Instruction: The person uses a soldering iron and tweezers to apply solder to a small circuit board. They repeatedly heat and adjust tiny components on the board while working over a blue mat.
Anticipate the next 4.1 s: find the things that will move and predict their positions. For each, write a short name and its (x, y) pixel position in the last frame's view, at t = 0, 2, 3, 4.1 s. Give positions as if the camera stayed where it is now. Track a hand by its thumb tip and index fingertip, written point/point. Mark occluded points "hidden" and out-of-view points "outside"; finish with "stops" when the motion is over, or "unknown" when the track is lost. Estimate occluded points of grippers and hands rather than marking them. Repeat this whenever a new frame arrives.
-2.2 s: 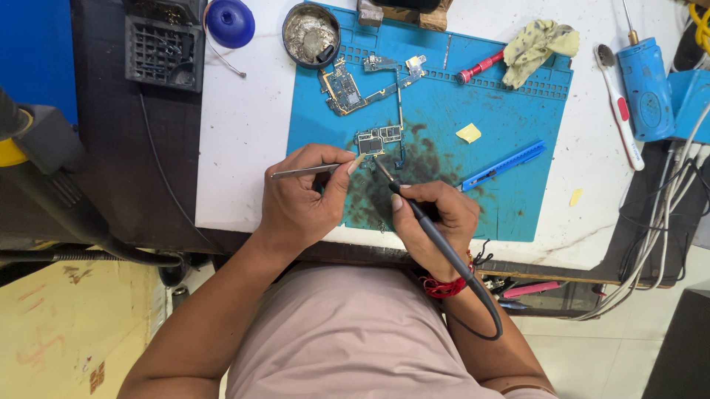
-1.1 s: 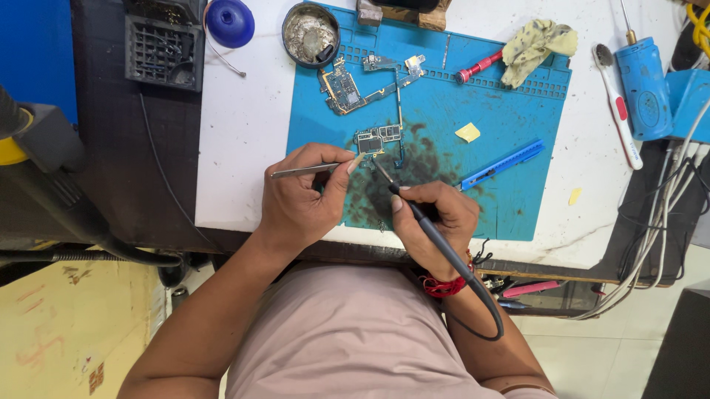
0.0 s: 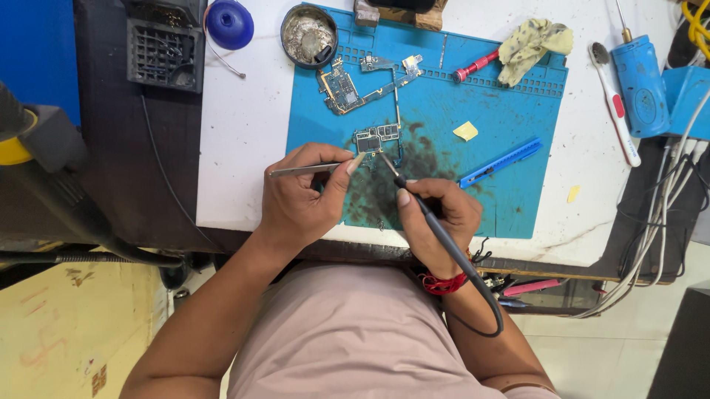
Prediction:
soldering iron: (433, 222) (444, 222) (406, 174) (452, 205)
metal tweezers: (315, 168) hidden (295, 216) (347, 190)
small circuit board with rectangular shield frames: (375, 137) (375, 137) (378, 139) (384, 149)
right hand: (405, 193)/(412, 185) (415, 193)/(424, 174) (368, 171)/(407, 122) (433, 184)/(443, 153)

